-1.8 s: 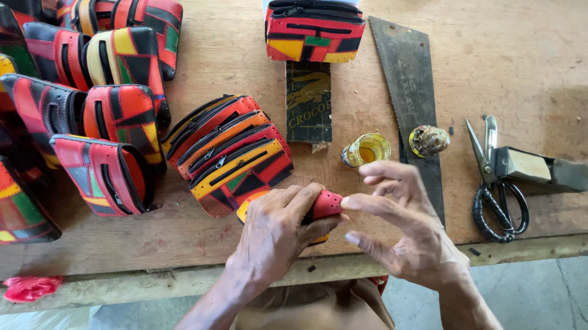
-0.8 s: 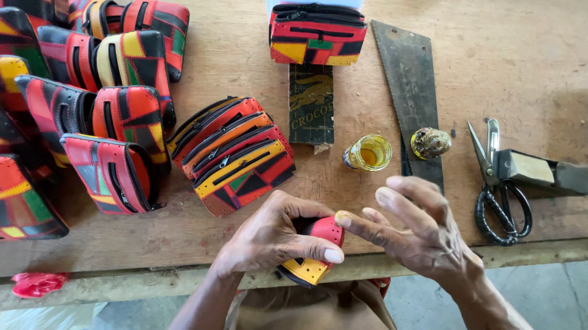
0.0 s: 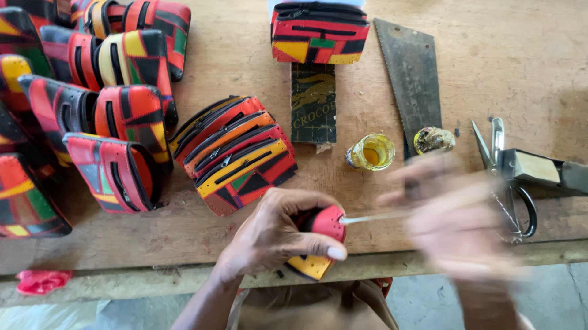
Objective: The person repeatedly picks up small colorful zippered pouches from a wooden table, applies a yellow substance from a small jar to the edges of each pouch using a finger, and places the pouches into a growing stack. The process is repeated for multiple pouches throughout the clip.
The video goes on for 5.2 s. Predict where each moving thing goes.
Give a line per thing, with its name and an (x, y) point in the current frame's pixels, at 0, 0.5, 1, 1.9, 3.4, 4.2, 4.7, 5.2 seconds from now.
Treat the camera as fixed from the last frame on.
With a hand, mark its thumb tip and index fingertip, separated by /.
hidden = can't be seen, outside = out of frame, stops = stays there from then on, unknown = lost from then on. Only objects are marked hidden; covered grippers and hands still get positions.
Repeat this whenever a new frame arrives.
colorful patchwork zippered pouch: (317, 238) (313, 198) (335, 206) (315, 223) (315, 210) (318, 200) (321, 199) (306, 247)
left hand: (342, 258)/(337, 223) (353, 228)/(321, 174) (339, 216)/(320, 170) (336, 214)/(328, 173) (331, 212)/(326, 180) (333, 204)/(326, 173) (332, 204)/(327, 174) (336, 237)/(338, 212)
right hand: (396, 260)/(396, 205) (353, 235)/(376, 165) (360, 209)/(394, 155) (386, 200)/(379, 132) (405, 200)/(404, 171) (352, 237)/(350, 198) (355, 226)/(350, 194) (373, 207)/(349, 201)

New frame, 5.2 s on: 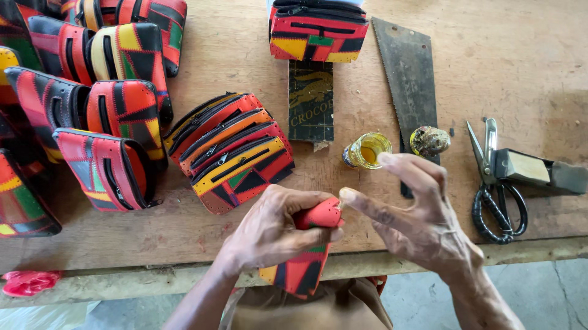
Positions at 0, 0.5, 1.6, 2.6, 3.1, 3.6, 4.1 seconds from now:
colorful patchwork zippered pouch: (303, 246) (300, 259) (316, 218) (342, 74) (338, 53) (323, 49) (323, 49)
left hand: (333, 236)/(335, 210) (334, 259)/(322, 244) (339, 218)/(313, 153) (309, 59)/(338, 39) (334, 34)/(344, 20) outside (282, 172)/(289, 137)
right hand: (370, 206)/(346, 200) (378, 202)/(345, 209) (338, 252)/(383, 156) (427, 177)/(461, 133) (435, 190)/(458, 155) (428, 193)/(449, 157) (418, 192)/(457, 149)

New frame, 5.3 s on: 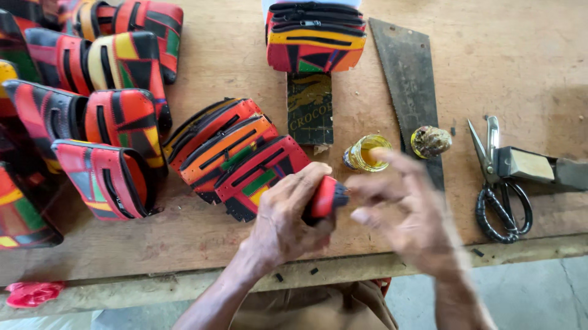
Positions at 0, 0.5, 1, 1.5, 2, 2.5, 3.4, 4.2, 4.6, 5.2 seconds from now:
colorful patchwork zippered pouch: (312, 200) (312, 213) (311, 200) (316, 200) (318, 201) (316, 203) (296, 262) (306, 240) (325, 224) (329, 225)
left hand: (332, 211)/(325, 163) (340, 216)/(324, 171) (328, 206)/(317, 183) (332, 207)/(324, 185) (331, 209)/(321, 184) (333, 216)/(323, 187) (336, 261)/(329, 235) (340, 247)/(324, 199) (329, 216)/(316, 193) (276, 185)/(350, 197)
right hand: (355, 212)/(376, 152) (373, 191)/(371, 154) (393, 195)/(392, 166) (361, 237)/(364, 198) (357, 222)/(359, 191) (354, 234)/(353, 202) (378, 215)/(362, 211) (540, 266)/(532, 155) (345, 224)/(375, 157) (346, 216)/(384, 143)

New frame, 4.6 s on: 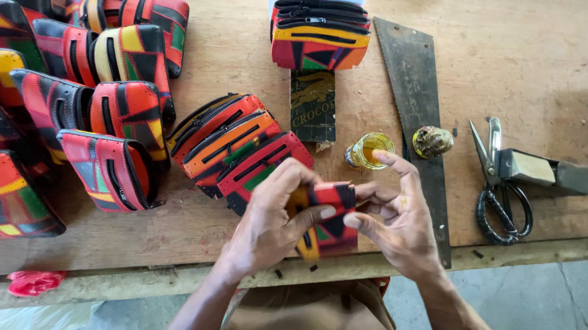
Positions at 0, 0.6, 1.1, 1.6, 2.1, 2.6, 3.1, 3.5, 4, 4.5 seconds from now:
colorful patchwork zippered pouch: (323, 220) (327, 222) (335, 231) (318, 204) (320, 202) (320, 216) (308, 245) (302, 244) (317, 237) (320, 240)
left hand: (329, 209)/(316, 187) (278, 177)/(349, 192) (347, 265)/(335, 224) (331, 212)/(323, 193) (330, 211)/(319, 200) (336, 233)/(323, 221) (326, 266)/(310, 257) (319, 264)/(315, 261) (334, 260)/(311, 239) (334, 263)/(308, 241)
right hand: (345, 219)/(375, 153) (346, 210)/(385, 139) (348, 207)/(381, 140) (361, 222)/(359, 197) (374, 199)/(360, 182) (370, 210)/(358, 195) (387, 199)/(349, 213) (389, 194)/(353, 192) (362, 253)/(353, 229) (405, 274)/(399, 228)

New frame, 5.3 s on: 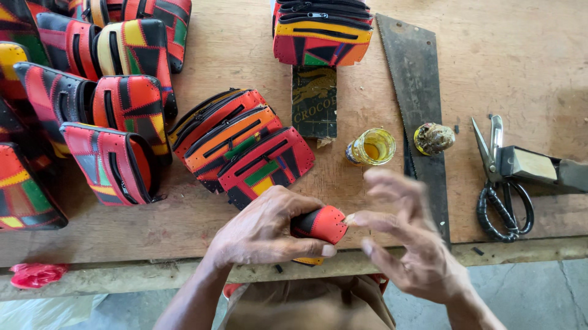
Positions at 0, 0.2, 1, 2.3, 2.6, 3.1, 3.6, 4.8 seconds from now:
colorful patchwork zippered pouch: (317, 231) (302, 211) (330, 172) (305, 183) (299, 182) (297, 179) (295, 180) (307, 224)
left hand: (331, 254)/(317, 231) (287, 238)/(320, 200) (360, 229)/(327, 144) (328, 196)/(319, 159) (320, 194)/(320, 157) (318, 194)/(322, 154) (315, 193)/(319, 155) (320, 251)/(337, 207)
right hand: (363, 240)/(355, 223) (425, 202)/(510, 166) (373, 209)/(429, 149) (385, 175)/(387, 145) (403, 176)/(421, 141) (353, 228)/(355, 177) (356, 204)/(357, 171) (389, 188)/(356, 196)

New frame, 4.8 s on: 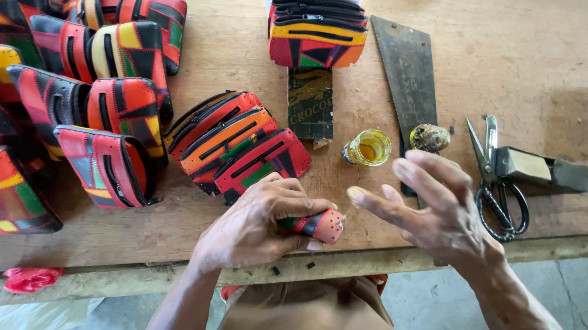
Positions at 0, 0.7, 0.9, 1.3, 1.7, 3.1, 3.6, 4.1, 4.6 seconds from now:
colorful patchwork zippered pouch: (305, 226) (308, 232) (313, 235) (338, 184) (332, 187) (311, 181) (316, 185) (317, 186) (308, 234)
left hand: (318, 254)/(335, 210) (317, 264)/(335, 197) (320, 267)/(332, 163) (332, 195)/(315, 138) (347, 211)/(332, 142) (322, 187)/(322, 158) (321, 192)/(326, 159) (321, 191)/(327, 160) (337, 231)/(337, 193)
right hand: (387, 190)/(355, 199) (450, 166)/(513, 136) (389, 236)/(446, 163) (365, 183)/(399, 139) (351, 200)/(381, 146) (378, 222)/(380, 180) (354, 212)/(354, 178) (359, 215)/(356, 181) (367, 197)/(352, 186)

